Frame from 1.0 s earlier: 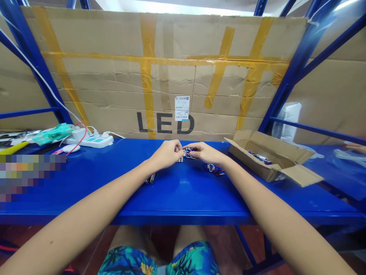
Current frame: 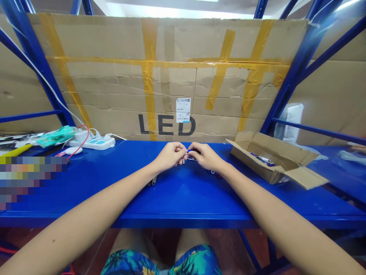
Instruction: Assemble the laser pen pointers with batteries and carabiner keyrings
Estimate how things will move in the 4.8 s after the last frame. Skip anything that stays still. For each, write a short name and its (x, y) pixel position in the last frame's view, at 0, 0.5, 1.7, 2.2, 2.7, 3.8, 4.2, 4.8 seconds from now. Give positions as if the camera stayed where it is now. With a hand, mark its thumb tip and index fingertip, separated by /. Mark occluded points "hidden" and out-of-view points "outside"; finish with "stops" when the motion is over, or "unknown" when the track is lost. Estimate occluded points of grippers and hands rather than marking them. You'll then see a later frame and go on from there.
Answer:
blue laser pen: (191, 152) (193, 152) (192, 152) (192, 151) (203, 147) (198, 151) (197, 152) (201, 157)
blue carabiner keyring: hidden hidden hidden hidden hidden (196, 173) (196, 176) (195, 163)
left hand: (188, 150)/(187, 155) (187, 151)/(186, 155) (188, 152)/(187, 153) (189, 151)/(188, 155) (201, 175)/(209, 173) (198, 177)/(197, 175) (195, 178)/(194, 176) (195, 165)/(196, 164)
right hand: (189, 152)/(189, 155) (189, 154)/(191, 152) (190, 153)/(189, 154) (192, 151)/(191, 156) (202, 149)/(202, 152) (197, 151)/(198, 156) (195, 154)/(201, 159) (197, 164)/(204, 166)

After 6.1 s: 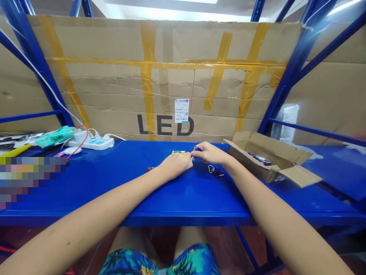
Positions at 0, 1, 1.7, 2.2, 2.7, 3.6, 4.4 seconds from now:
blue laser pen: (197, 150) (191, 149) (189, 147) (191, 142) (198, 137) (189, 154) (189, 152)
left hand: (189, 159)/(186, 159) (186, 145)/(184, 154) (187, 144)/(186, 153) (187, 147)/(185, 154) (178, 139)/(182, 145) (166, 127)/(184, 138) (167, 127)/(184, 138)
right hand: (190, 154)/(199, 157) (191, 150)/(192, 156) (187, 152)/(192, 156) (193, 144)/(192, 141) (194, 144)/(196, 146) (189, 156)/(189, 159) (193, 155)/(185, 155)

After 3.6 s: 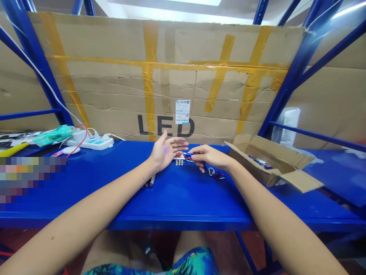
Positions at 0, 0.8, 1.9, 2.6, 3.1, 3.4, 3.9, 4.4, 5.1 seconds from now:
right hand: (189, 158)/(189, 161) (193, 157)/(185, 157) (192, 155)/(184, 156) (192, 156)/(185, 156) (195, 154)/(187, 156) (194, 154)/(189, 157) (196, 152)/(190, 154) (191, 154)/(187, 155) (191, 153)/(189, 158)

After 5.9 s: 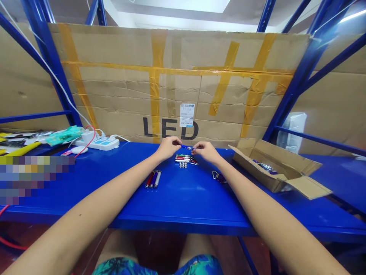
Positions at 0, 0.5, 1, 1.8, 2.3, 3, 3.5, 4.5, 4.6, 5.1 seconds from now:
silver laser pen: (157, 179) (157, 179) (157, 179) (157, 179) (157, 179) (157, 179) (157, 179) (158, 181) (160, 181) (174, 180)
left hand: (181, 146)/(182, 146) (179, 148)/(181, 149) (179, 151)/(181, 151) (179, 150)/(182, 151) (180, 152)/(182, 152) (181, 154)/(183, 153) (181, 153)/(183, 153) (161, 170)/(161, 170) (162, 170)/(162, 169) (170, 174)/(167, 170)
right hand: (194, 151)/(193, 150) (194, 152)/(191, 152) (196, 154)/(190, 154) (195, 153)/(194, 155) (194, 153)/(193, 155) (193, 155)/(192, 157) (193, 155)/(192, 157) (163, 181)/(158, 183) (164, 180)/(164, 184) (179, 184)/(177, 178)

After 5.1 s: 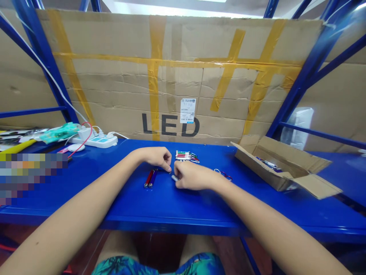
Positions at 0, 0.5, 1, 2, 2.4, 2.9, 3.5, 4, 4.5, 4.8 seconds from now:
silver laser pen: (174, 178) (197, 153) (192, 157) (189, 158) (190, 154) (192, 154) (193, 155) (192, 157) stops
small silver end cap: (171, 174) (181, 177) stops
left hand: (171, 172)/(167, 168) (182, 159)/(182, 162) (181, 162)/(181, 164) (172, 166)/(171, 167) (187, 149)/(189, 150) (187, 152)/(191, 152) (187, 158)/(193, 157) (183, 155)/(186, 154) (176, 165)/(178, 167) (181, 159)/(181, 160)
right hand: (180, 182)/(178, 176) (199, 157)/(196, 156) (196, 162)/(191, 161) (190, 163)/(190, 160) (190, 155)/(190, 156) (192, 155)/(190, 155) (193, 159)/(191, 159) (194, 159)/(191, 159) (194, 161)/(191, 163) (193, 161)/(191, 163)

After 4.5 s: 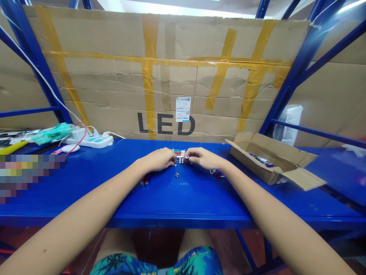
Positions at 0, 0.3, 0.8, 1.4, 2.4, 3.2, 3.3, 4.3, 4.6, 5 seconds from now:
small silver end cap: (177, 175) (177, 175) (177, 175) (177, 175) (177, 175) (182, 151) (183, 153) stops
left hand: (172, 163)/(174, 165) (177, 157)/(177, 158) (184, 153)/(187, 155) (175, 165)/(176, 167) (178, 157)/(182, 159) (181, 152)/(183, 153) (182, 153)/(183, 154) (184, 154)/(184, 155) stops
right hand: (189, 159)/(186, 161) (188, 159)/(186, 161) (187, 157)/(186, 159) (188, 158)/(187, 160) (187, 156)/(186, 159) (185, 156)/(186, 160) (185, 158)/(185, 159) (186, 155)/(189, 154) (187, 154)/(187, 156) (187, 155)/(187, 158)

